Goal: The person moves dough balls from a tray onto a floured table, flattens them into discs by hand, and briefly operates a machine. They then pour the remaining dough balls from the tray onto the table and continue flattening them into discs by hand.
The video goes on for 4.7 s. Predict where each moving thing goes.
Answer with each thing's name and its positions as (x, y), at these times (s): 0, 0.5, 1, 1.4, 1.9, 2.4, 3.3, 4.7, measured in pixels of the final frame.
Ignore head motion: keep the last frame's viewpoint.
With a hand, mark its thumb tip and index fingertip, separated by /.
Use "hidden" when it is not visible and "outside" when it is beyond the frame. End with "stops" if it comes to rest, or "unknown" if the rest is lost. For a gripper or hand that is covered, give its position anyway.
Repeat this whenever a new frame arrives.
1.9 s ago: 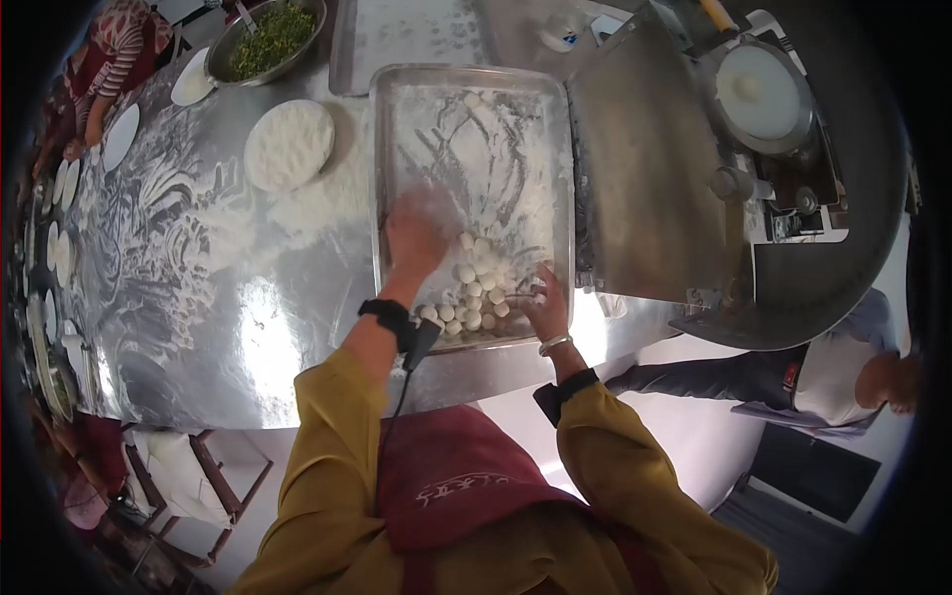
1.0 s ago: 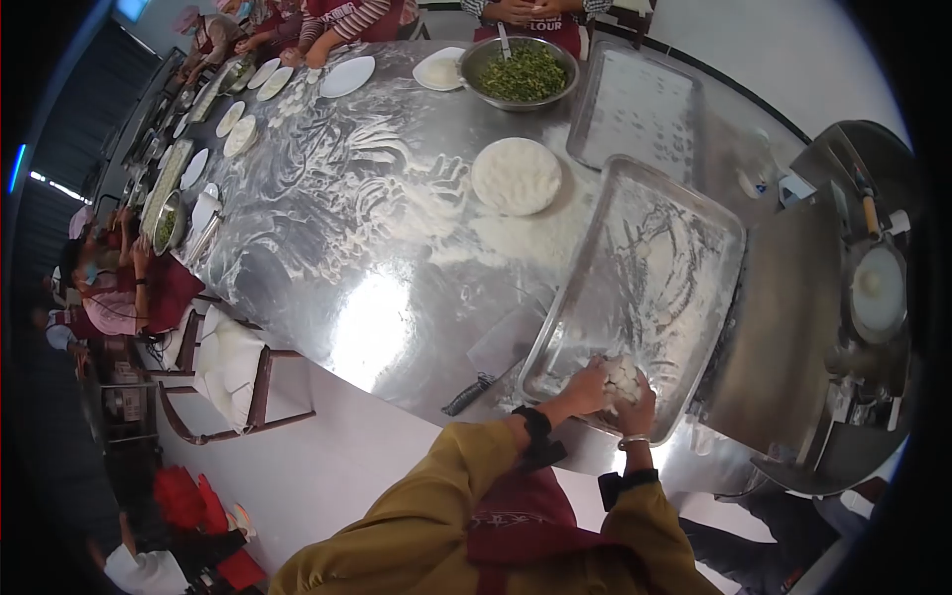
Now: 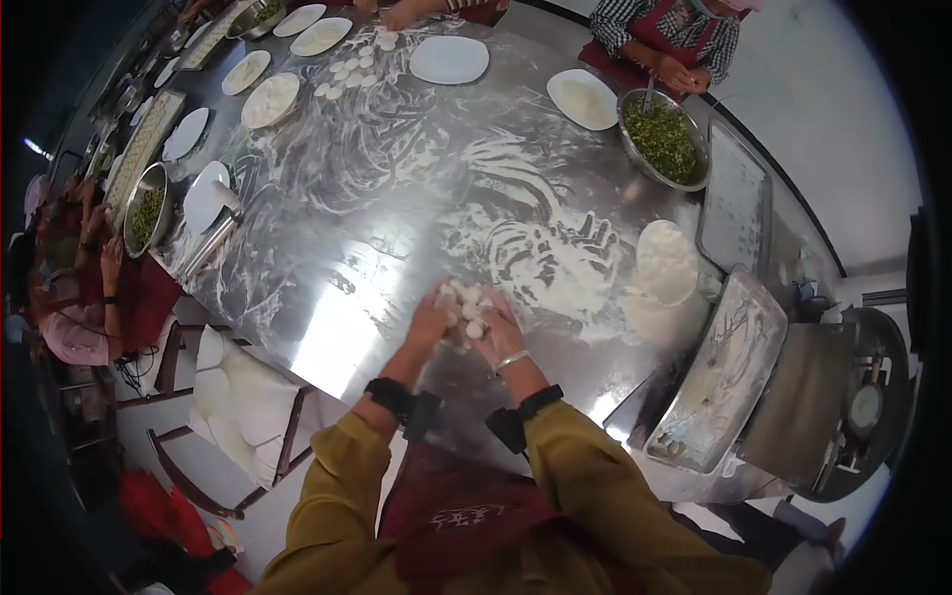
bunch of white dough balls: (467, 309) (439, 283) stops
small white dough piece: hidden hidden hidden (346, 256) (346, 237) hidden hidden (349, 171)
small white dough piece: hidden hidden hidden hidden hidden (378, 211) (385, 178) (339, 192)
left hand: (450, 293)/(447, 275) (372, 296)/(366, 270) (354, 253)/(346, 243) (350, 262)/(345, 242) (369, 225)/(357, 195) (372, 179)/(372, 161) (411, 161)/(410, 134) (465, 244)/(476, 234)
right hand: (481, 308)/(484, 288) (541, 350)/(557, 317) (542, 327)/(565, 305) (537, 320)/(562, 299) stops

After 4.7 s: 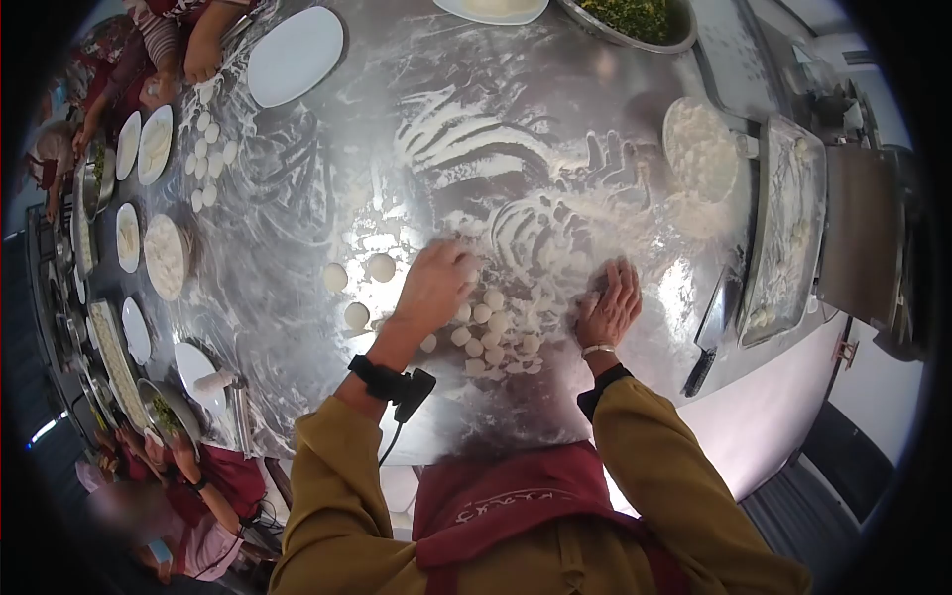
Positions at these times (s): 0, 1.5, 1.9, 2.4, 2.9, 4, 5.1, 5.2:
small white dough piece: hidden (398, 324) (383, 264) (356, 269) (330, 273) stops
left hand: (474, 281)/(479, 261) (399, 333)/(391, 318) (385, 270)/(361, 256) (364, 231)/(349, 197) (402, 305)/(393, 281) (452, 253)/(451, 212) (364, 286)/(342, 250) (379, 271)/(371, 223)

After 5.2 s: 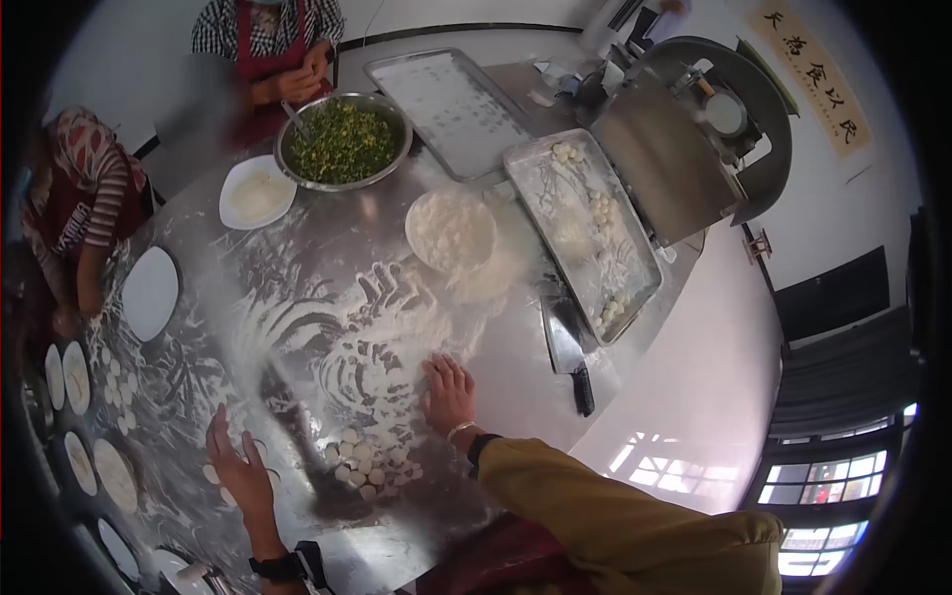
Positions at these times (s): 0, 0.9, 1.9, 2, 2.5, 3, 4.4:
batch of floured dough balls: (604, 213) (604, 213) (594, 249) (596, 270) (597, 281) (618, 293) (618, 293)
left hand: (241, 437)/(220, 406) (539, 194)/(536, 185) (609, 292)/(611, 274) (595, 323)/(593, 304) (363, 486)/(346, 476) (322, 489)/(319, 487) (280, 428)/(249, 408)
right hand: (427, 396)/(428, 363) (645, 299)/(646, 305) (567, 217)/(577, 187) (570, 260)/(557, 234) (596, 271)/(592, 256) (417, 392)/(403, 364) (417, 394)/(401, 362)

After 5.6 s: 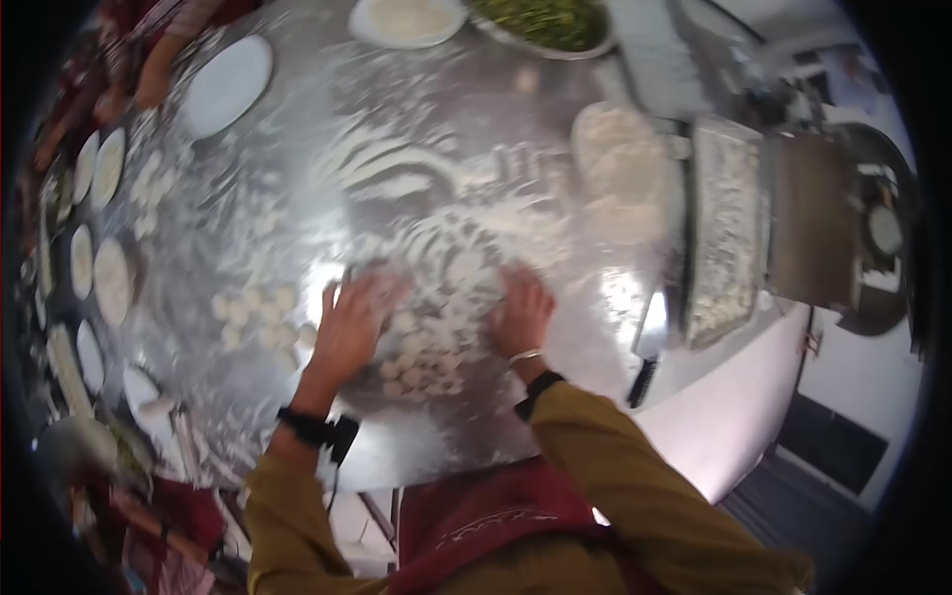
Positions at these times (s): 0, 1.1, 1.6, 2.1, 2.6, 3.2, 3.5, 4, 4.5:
small white dough piece: hidden hidden hidden hidden hidden hidden (393, 390) (390, 383) (405, 345)
small white dough piece: hidden hidden hidden hidden hidden hidden (474, 351) (480, 341) (499, 327)
left hand: (380, 318)/(400, 288) (382, 377)/(371, 352) (380, 352)/(371, 341) (424, 273)/(419, 232) (401, 356)/(402, 336) (422, 288)/(418, 249) (382, 288)/(379, 253) (399, 391)/(394, 374) (407, 349)/(404, 332)
right hand: (497, 310)/(502, 269) (500, 307)/(503, 268) (501, 306)/(503, 266) (499, 308)/(503, 267) (498, 310)/(503, 268) (499, 308)/(504, 267) (498, 310)/(503, 270) (488, 350)/(472, 326) (497, 340)/(491, 316)

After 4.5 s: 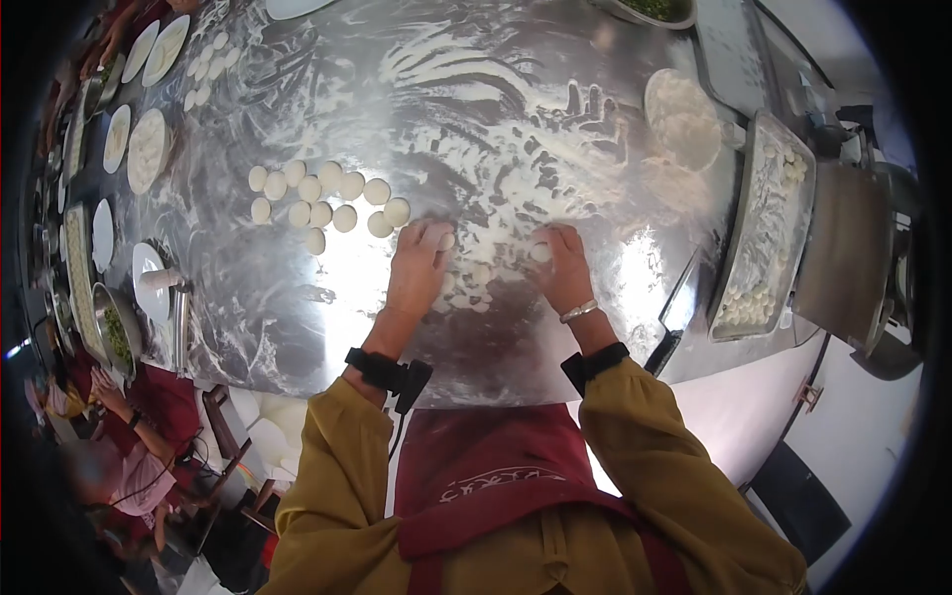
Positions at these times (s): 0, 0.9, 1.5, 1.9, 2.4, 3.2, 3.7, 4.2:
left hand: (444, 248)/(446, 228) (483, 201)/(485, 169) (422, 278)/(425, 263) (422, 305)/(418, 279) (441, 257)/(437, 223) (523, 337)/(529, 303) (405, 206)/(405, 164) (710, 169)/(724, 135)
right hand: (536, 263)/(537, 233) (542, 273)/(553, 246) (510, 229)/(514, 188) (515, 249)/(511, 219) (485, 293)/(488, 268) (544, 278)/(544, 246) (541, 270)/(548, 221) (736, 339)/(736, 343)

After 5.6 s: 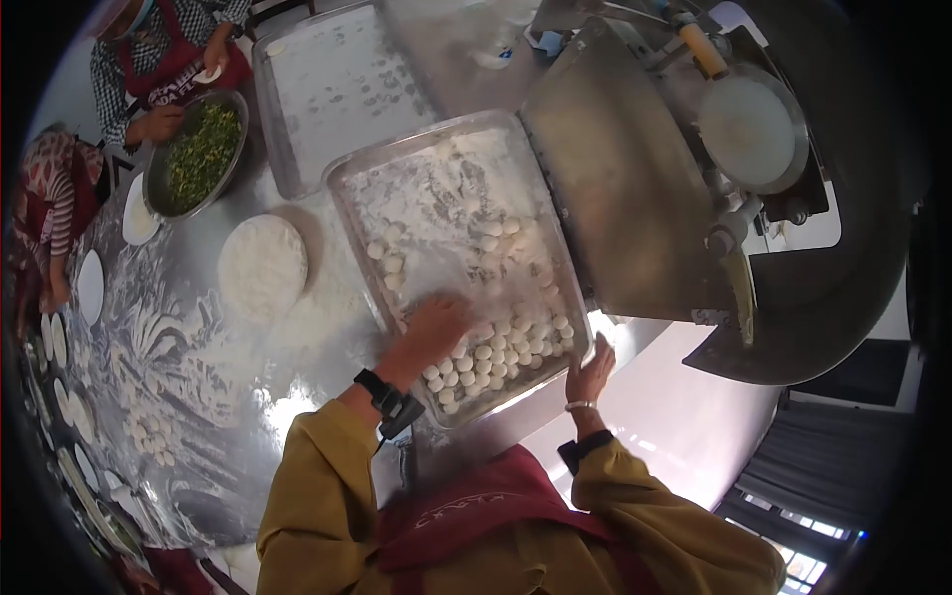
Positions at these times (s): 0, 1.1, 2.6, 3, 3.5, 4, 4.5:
batch of floured dough balls: (491, 351) (454, 312) (495, 340) (488, 321) stops
left hand: (456, 316)/(467, 299) (374, 455)/(374, 431) (417, 549)/(413, 531) (464, 537)/(458, 520) (500, 544)/(493, 531) (544, 547)/(543, 541) (616, 509)/(614, 498)
right hand: (572, 353)/(597, 334) (437, 206)/(464, 165) (463, 394)/(442, 371) (458, 363)/(436, 332) (591, 371)/(582, 354) (707, 369)/(707, 359) (786, 270)/(813, 250)

